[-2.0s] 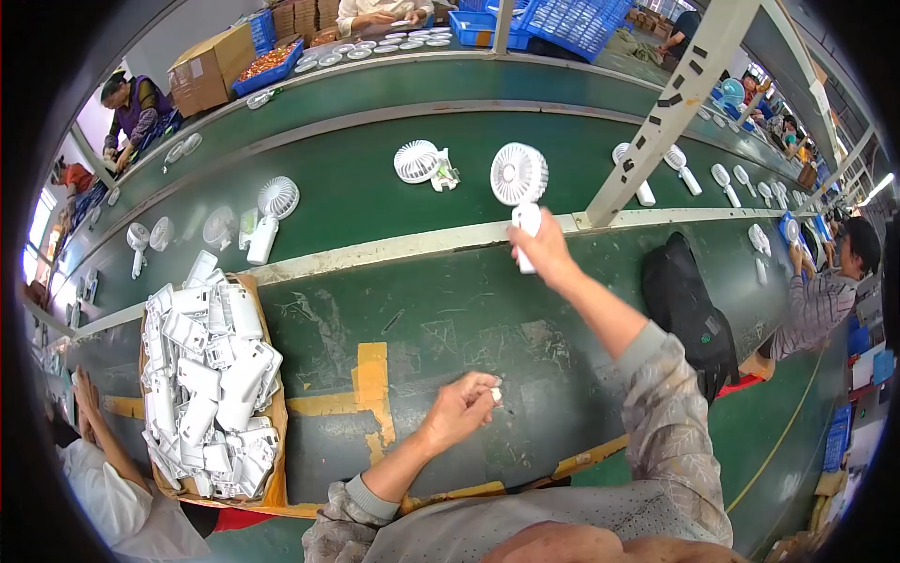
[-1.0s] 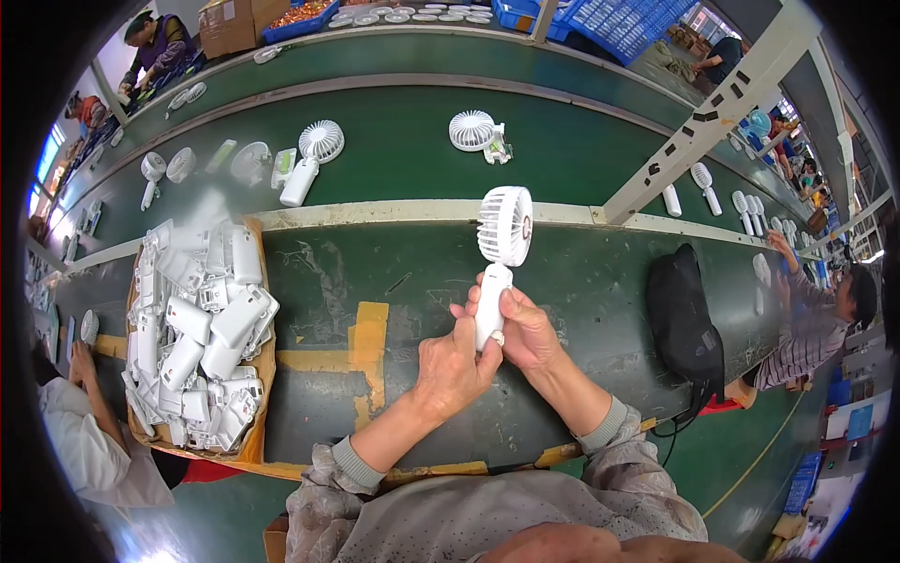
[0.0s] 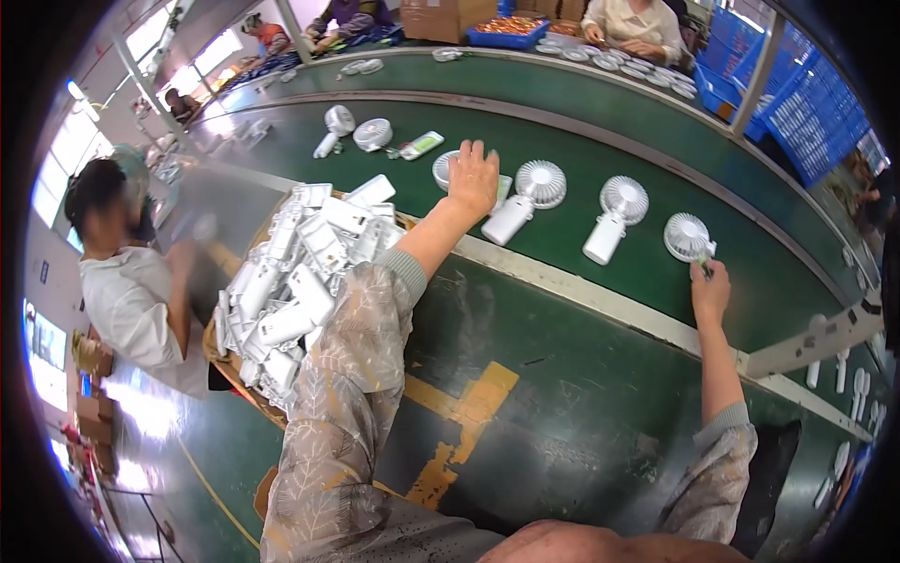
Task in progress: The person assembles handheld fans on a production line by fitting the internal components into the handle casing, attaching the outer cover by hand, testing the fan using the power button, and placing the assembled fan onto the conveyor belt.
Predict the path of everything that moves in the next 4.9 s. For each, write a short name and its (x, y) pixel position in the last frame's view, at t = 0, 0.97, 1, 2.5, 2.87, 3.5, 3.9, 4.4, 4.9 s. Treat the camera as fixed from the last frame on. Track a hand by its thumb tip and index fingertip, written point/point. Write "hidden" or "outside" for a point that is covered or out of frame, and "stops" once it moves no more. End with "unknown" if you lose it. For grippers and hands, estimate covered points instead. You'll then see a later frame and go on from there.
white handheld fan with green battery: (470, 180) (548, 455) (551, 469) (496, 507) (511, 515) (516, 486) (527, 481) (535, 514) (531, 511)
white fan with open handle and green battery: (692, 243) (724, 429) (727, 434) stops
left hand: (486, 184)/(491, 163) (568, 452)/(568, 448) (572, 463)/(573, 456) (493, 471)/(514, 414) (498, 476)/(507, 427) (486, 458)/(485, 415) (492, 448)/(490, 400) (500, 484)/(518, 418) (533, 469)/(539, 415)
right hand: (697, 264)/(707, 264) (744, 450)/(747, 453) (745, 453)/(749, 455) (561, 489)/(557, 456) (571, 485)/(583, 466) (560, 486)/(576, 469) (564, 486)/(574, 470) (597, 473)/(560, 471) (524, 505)/(518, 497)

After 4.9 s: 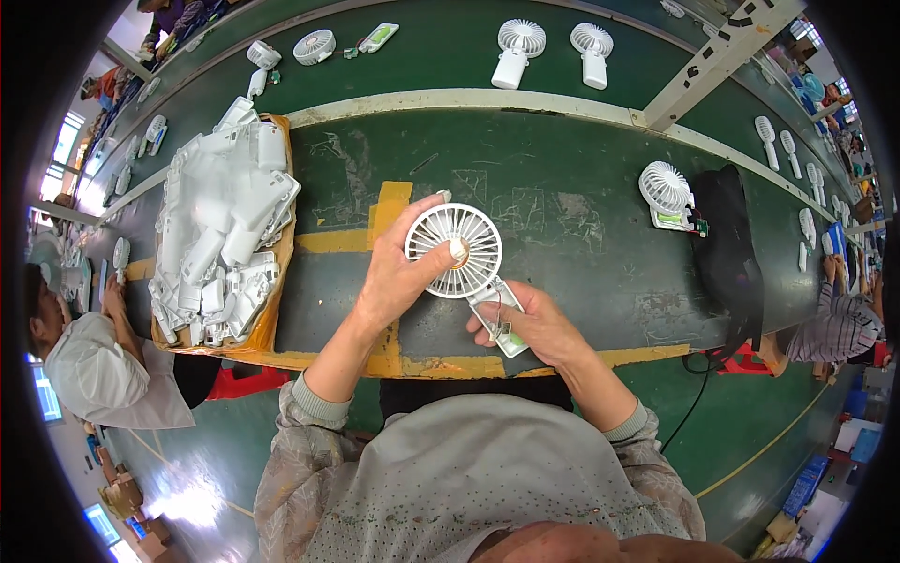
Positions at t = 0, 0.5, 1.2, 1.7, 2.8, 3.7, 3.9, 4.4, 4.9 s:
left hand: (460, 247)/(445, 202) (457, 247)/(445, 209) (470, 290)/(470, 273) (465, 291)/(468, 280) (456, 300)/(456, 296) (465, 318)/(477, 289) (465, 313)/(478, 288) (464, 307)/(479, 283) (463, 306)/(476, 284)
right hand: (482, 307)/(473, 304) (477, 305)/(468, 316) (486, 281)/(472, 289) (484, 284)/(470, 289) (494, 280)/(472, 286) (481, 309)/(470, 283) (485, 303)/(471, 282) (498, 279)/(477, 287) (492, 288)/(476, 291)

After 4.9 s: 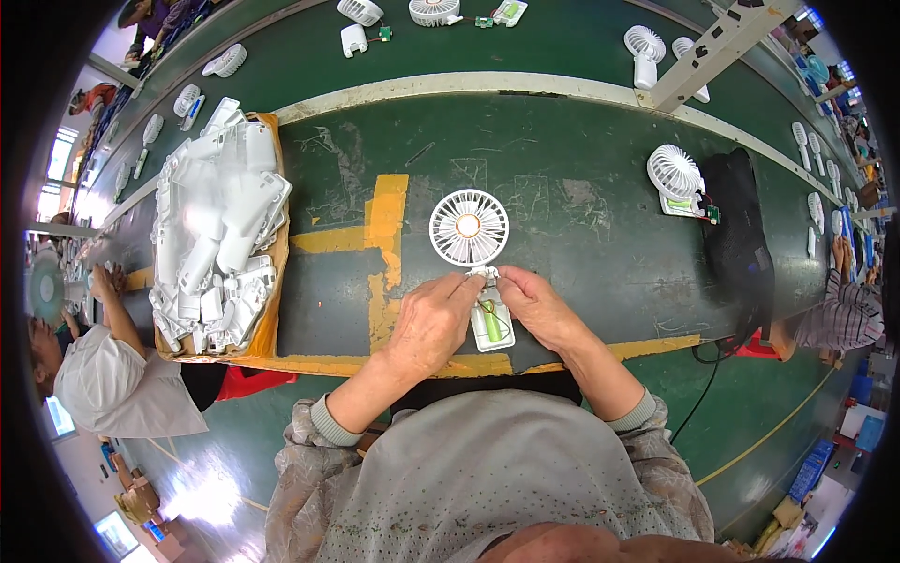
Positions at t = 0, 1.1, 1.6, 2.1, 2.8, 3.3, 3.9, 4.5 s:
white handheld fan with green battery: (478, 266) (481, 267) (484, 265) (498, 258) (496, 256) stops
bunch of white plastic handle covers: (253, 214) (253, 214) (253, 214) (253, 214) (260, 202) (313, 199) (334, 182) (318, 194)
left hand: (466, 302)/(478, 280) (471, 299)/(479, 282) (490, 321)/(493, 315) (469, 307)/(467, 295) (275, 223)/(254, 177) (318, 219)/(302, 167) (333, 185)/(330, 153) (421, 301)/(399, 259)
right hand: (496, 281)/(480, 284) (505, 287)/(480, 277) (492, 278)/(478, 280) (502, 270)/(489, 268) (501, 267)/(486, 268) stops

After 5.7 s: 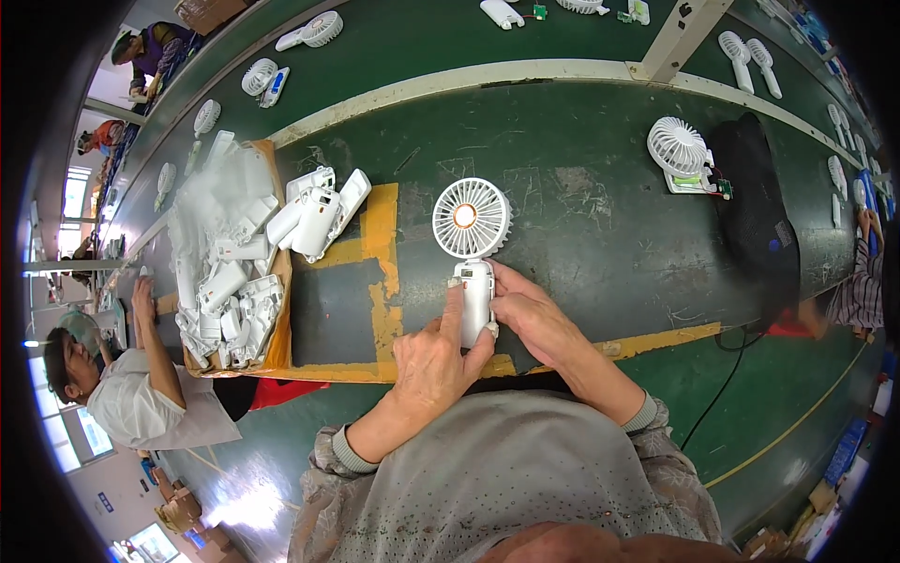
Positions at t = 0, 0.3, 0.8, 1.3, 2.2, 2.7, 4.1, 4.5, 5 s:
white handheld fan with green battery: (474, 259) (463, 260) (418, 271) (403, 282) (396, 248) (446, 20) outside stops
white handheld fan with blue battery: (264, 82) (264, 82) (264, 82) (264, 82) (264, 82) (264, 82) (376, 305) (388, 298) (360, 313)
white plastic handle cover: (475, 301) (464, 301) (417, 310) (383, 329) (369, 299) (437, 32) (381, 20) stops
left hand: (485, 335)/(450, 287) (488, 339)/(454, 288) (491, 341)/(456, 288) (488, 326)/(464, 293) (485, 306)/(490, 299) (454, 66)/(437, 40) (482, 254)/(464, 214) (482, 203)/(441, 147) (362, 196)/(411, 173)
right hand: (493, 305)/(471, 266) (491, 311)/(468, 264) (490, 310)/(471, 265) (495, 283)/(478, 266) (486, 266)/(475, 245) (480, 240)/(470, 233) (518, 269)/(514, 246) (469, 295)/(468, 260) (483, 286)/(486, 269)

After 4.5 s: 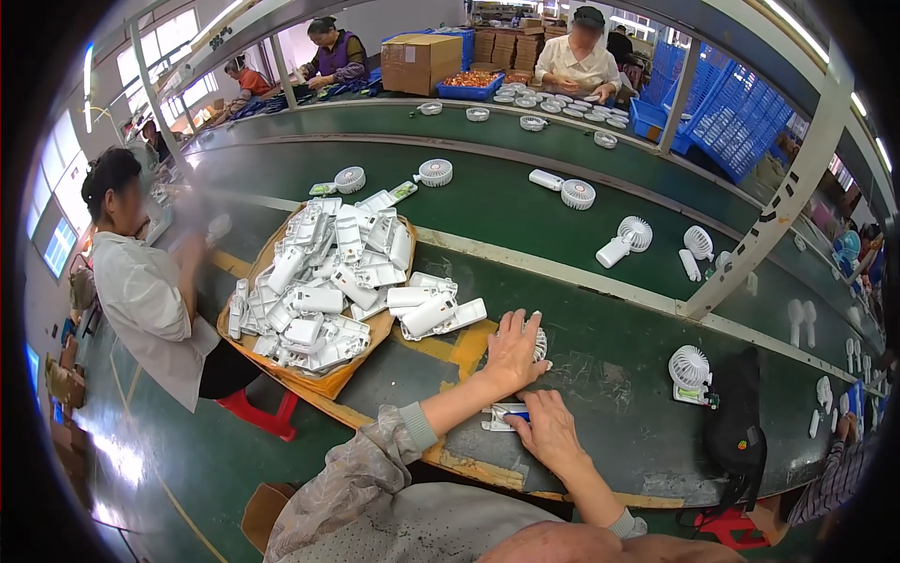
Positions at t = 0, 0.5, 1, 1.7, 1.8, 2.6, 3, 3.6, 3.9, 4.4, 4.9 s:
white handheld fan with blue battery: (520, 377) (512, 375) (533, 400) (547, 383) (546, 382) (556, 379) (560, 374) stops
left hand: (543, 365)/(537, 315) (481, 317)/(514, 321) (528, 379)/(540, 375) (522, 371)/(528, 362) (521, 370)/(527, 362) (516, 391)/(509, 358) (520, 415)/(526, 401) (514, 414)/(514, 413) (513, 414)/(514, 412) (512, 417)/(523, 408) (510, 426)/(528, 413)
right hand: (510, 422)/(522, 398) (521, 422)/(526, 412) (538, 416)/(530, 417) (508, 437)/(505, 429) (510, 437)/(506, 429) (528, 420)/(519, 420) (533, 413)/(522, 415) (554, 403)/(526, 410) (547, 407)/(525, 410) (543, 411)/(523, 414) (526, 426)/(519, 414)

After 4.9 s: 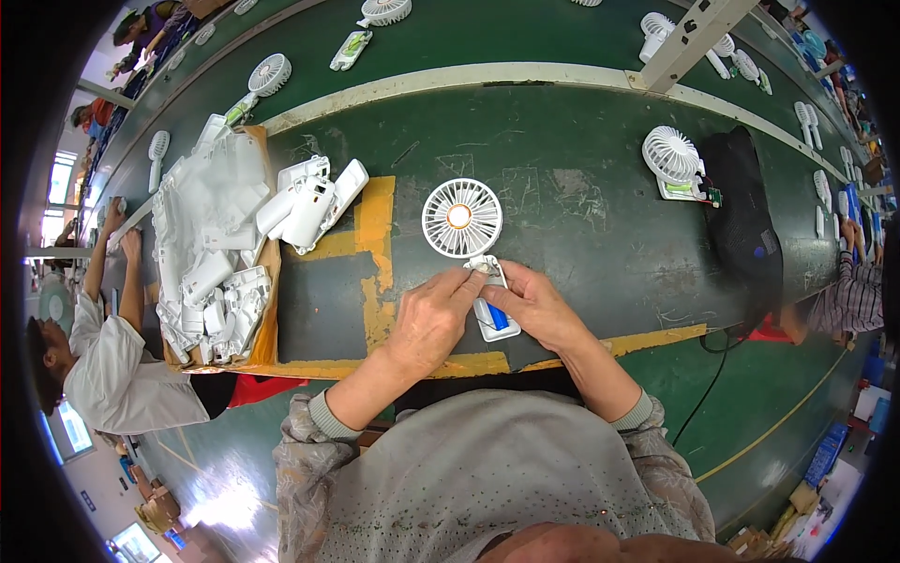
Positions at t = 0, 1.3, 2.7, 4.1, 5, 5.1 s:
white plastic handle cover: (346, 187) (346, 187) (333, 200) (451, 296) (471, 303) (471, 305)
left hand: (464, 300)/(478, 276) (474, 285)/(479, 281) (365, 195)/(352, 155) (456, 336)/(424, 286) (477, 345)/(444, 292) (478, 346)/(447, 294)
right hand: (483, 291)/(471, 277) (487, 292)/(471, 273) (491, 268)/(471, 272) (489, 281)/(473, 265) (489, 312)/(465, 266) (486, 313)/(465, 268)

